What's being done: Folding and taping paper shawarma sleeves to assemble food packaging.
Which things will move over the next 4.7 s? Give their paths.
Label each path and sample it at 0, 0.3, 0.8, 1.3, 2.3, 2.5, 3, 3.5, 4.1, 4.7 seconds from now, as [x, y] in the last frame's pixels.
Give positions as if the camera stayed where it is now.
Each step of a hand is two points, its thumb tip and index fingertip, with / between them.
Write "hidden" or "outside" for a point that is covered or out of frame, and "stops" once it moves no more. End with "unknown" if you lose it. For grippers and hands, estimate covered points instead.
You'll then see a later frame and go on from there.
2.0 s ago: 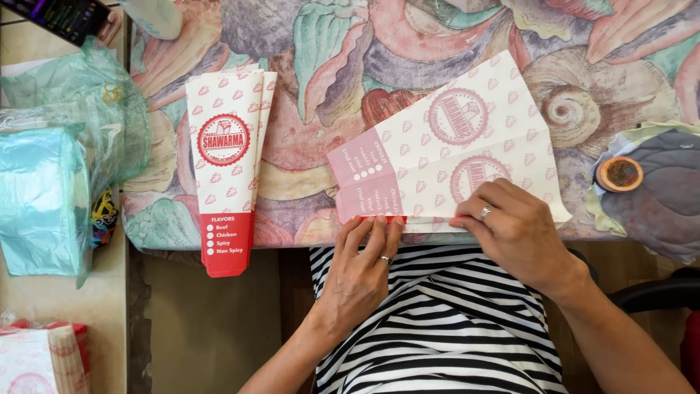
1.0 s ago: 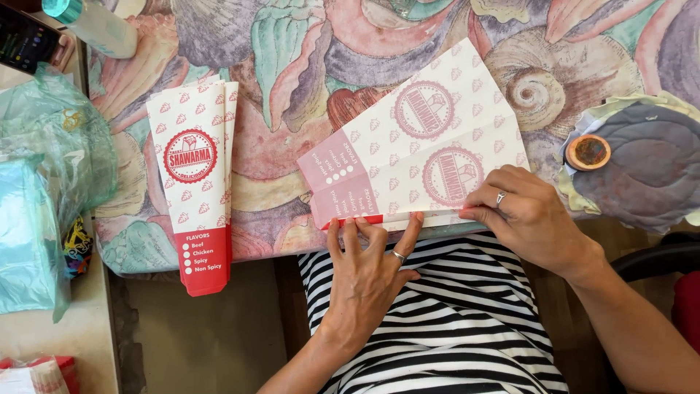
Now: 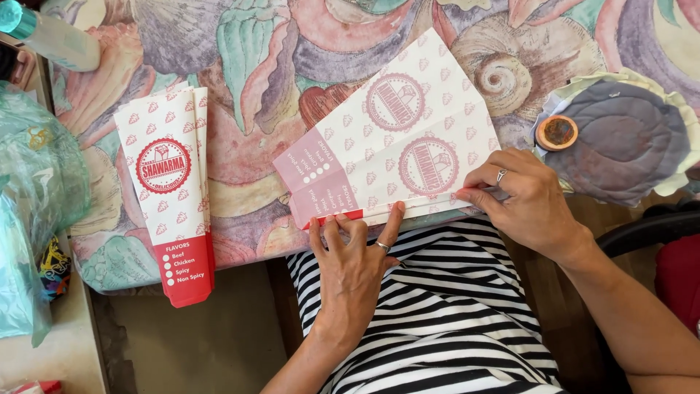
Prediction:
small orange tape roll: [557, 132] [557, 132] [555, 129] [422, 206] [407, 212] [421, 207] [367, 211] hidden hidden [261, 223]
left hand: [396, 261]/[400, 205] [396, 263]/[401, 204] [396, 261]/[400, 203] [397, 258]/[398, 205] [400, 251]/[384, 204] [395, 243]/[374, 203] [392, 234]/[364, 201] [341, 217]/[336, 215] [300, 220]/[288, 214] [375, 238]/[373, 229]
right hand: [455, 193]/[469, 187] [462, 190]/[486, 184] [541, 141]/[550, 141] [413, 220]/[413, 204] [396, 225]/[397, 203] [410, 222]/[421, 182] [399, 225]/[399, 206] [409, 214]/[410, 208] [411, 214]/[411, 206] [398, 201]/[410, 207]

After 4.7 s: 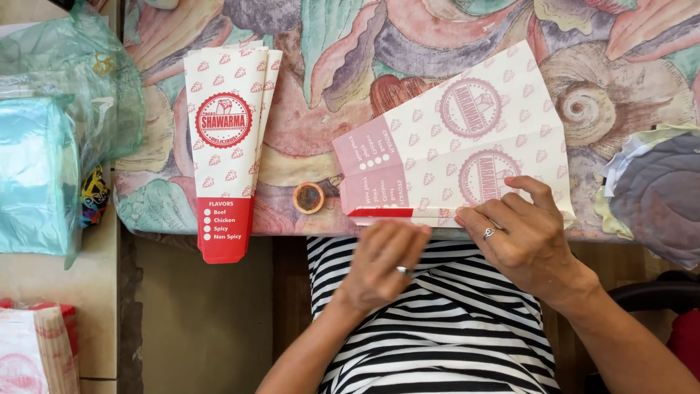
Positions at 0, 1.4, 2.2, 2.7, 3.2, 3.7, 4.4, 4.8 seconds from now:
red and white paper shawarma sleeve: [457, 162] [445, 161] [463, 175] [464, 174] [466, 176] [461, 178] [460, 181] [457, 182]
left hand: [423, 238]/[425, 229] [442, 227]/[434, 203] [382, 204]/[391, 197] [380, 203]/[391, 197] [386, 198]/[395, 198] [389, 205]/[395, 202] [394, 211]/[404, 211] [425, 229]/[433, 196]
right hand: [457, 207]/[469, 215] [449, 131]/[465, 144] [445, 201]/[442, 207] [521, 209]/[520, 212] [526, 215]/[529, 210] [539, 216]/[531, 209] [542, 217]/[534, 215] [530, 230]/[516, 221]

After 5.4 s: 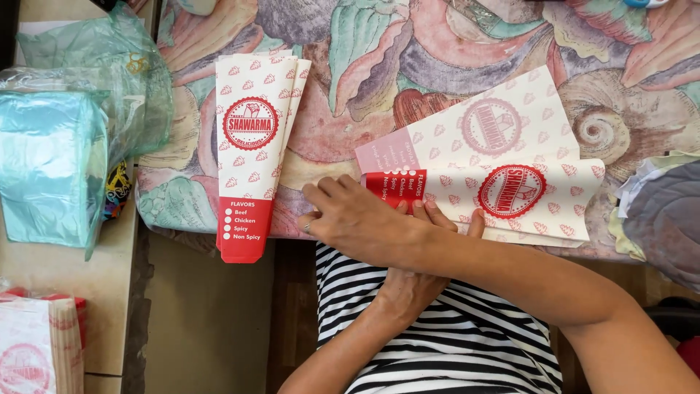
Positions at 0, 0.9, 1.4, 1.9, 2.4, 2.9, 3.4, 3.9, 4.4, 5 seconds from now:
red and white paper shawarma sleeve: [483, 193] [487, 190] [476, 190] [479, 187] [496, 183] [489, 189] [479, 192] [253, 122] [245, 143] [248, 144]
small orange tape roll: hidden hidden hidden [578, 147] [596, 169] [614, 190] [632, 212] [637, 207] [636, 200] [636, 200]
left hand: [450, 241]/[461, 222] [455, 237]/[470, 220] [469, 239]/[478, 211] [473, 243]/[479, 213] [466, 241]/[470, 218] [484, 243]/[491, 212] [456, 229]/[483, 207] [216, 160]/[220, 148] [273, 192]/[233, 173] [343, 196]/[305, 167]
right hand: [309, 221]/[320, 217] [399, 187]/[400, 186] [422, 175]/[421, 171] [568, 163]/[574, 153] [377, 194]/[385, 187] [515, 234]/[521, 221] [610, 209]/[630, 202] [615, 201]/[631, 192] [520, 244]/[529, 229] [523, 236]/[525, 227]

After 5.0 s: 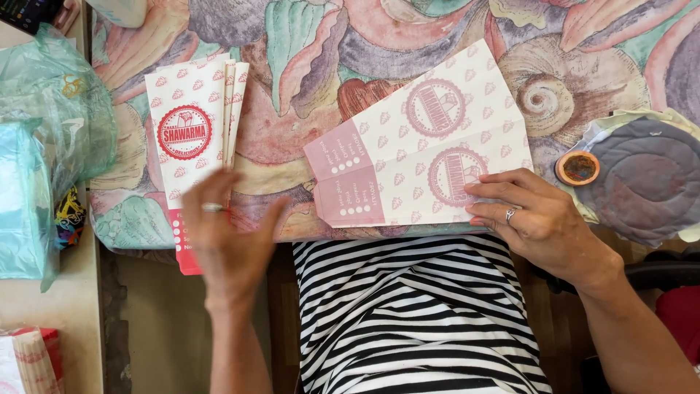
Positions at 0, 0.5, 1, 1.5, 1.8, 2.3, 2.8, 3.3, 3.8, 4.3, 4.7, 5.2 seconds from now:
left hand: [287, 198]/[240, 175] [380, 222]/[373, 214] [380, 213]/[374, 209] [382, 222]/[372, 211] [380, 214]/[372, 211] [375, 209]/[368, 211] [374, 214]/[366, 215] [337, 219]/[328, 219] [335, 210]/[327, 217] [331, 206]/[325, 201] [350, 240]/[369, 213] [401, 255]/[397, 210]
right hand: [469, 217]/[470, 208] [470, 214]/[471, 206] [464, 219]/[472, 210] [468, 213]/[472, 209] [467, 210]/[473, 207] [465, 203]/[468, 200] [387, 213]/[388, 218] [390, 215]/[389, 218] [387, 203]/[390, 207] [392, 208]/[394, 207] [419, 206]/[426, 208] [435, 206]/[438, 200]

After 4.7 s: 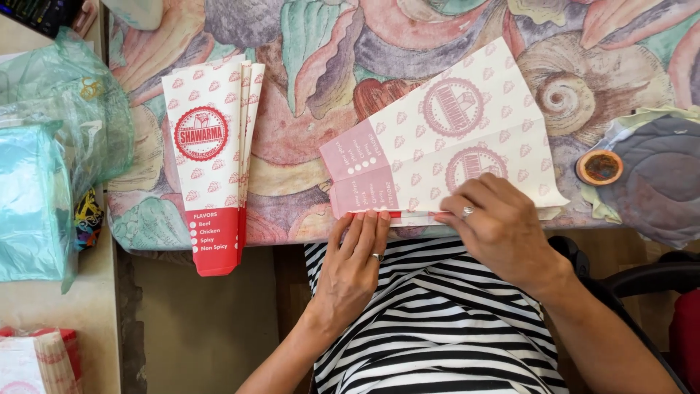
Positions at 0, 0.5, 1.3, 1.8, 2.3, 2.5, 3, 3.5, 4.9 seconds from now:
small orange tape roll: [599, 167] [599, 167] [599, 167] [599, 167] [618, 170] [575, 185] [470, 219] [480, 216] hidden
left hand: [368, 243]/[388, 215] [418, 258]/[416, 212] [424, 261]/[463, 209] [382, 225]/[465, 207] [383, 228]/[464, 206] [395, 226]/[462, 205] [389, 227]/[461, 205] [399, 233]/[447, 210] [428, 235]/[417, 214]
right hand: [438, 208]/[445, 210] [454, 208]/[457, 202] [499, 210]/[503, 201] [529, 202]/[536, 193] [583, 167]/[601, 160] [471, 235]/[483, 216] [455, 231]/[464, 213] [464, 235]/[469, 214] [424, 230]/[422, 219]

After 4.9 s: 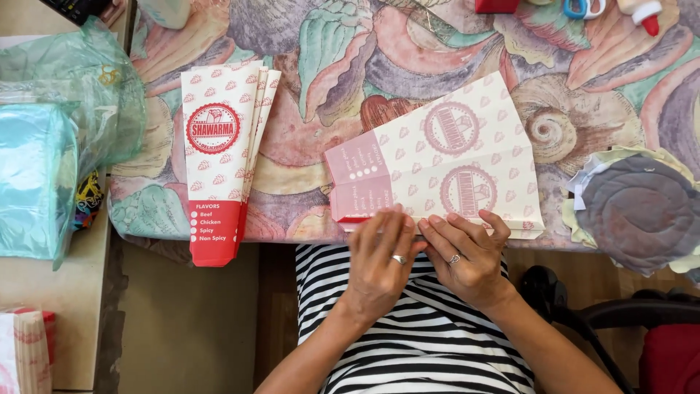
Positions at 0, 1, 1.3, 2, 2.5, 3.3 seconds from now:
left hand: [425, 241]/[417, 220] [403, 247]/[418, 236] [407, 249]/[419, 235] [436, 246]/[418, 209] [436, 240]/[416, 205] [374, 197]/[379, 194]
right hand: [421, 238]/[421, 226] [433, 215]/[432, 220] [429, 213]/[430, 219] [431, 100]/[428, 87] [443, 178]/[448, 167] [452, 205]/[450, 209]

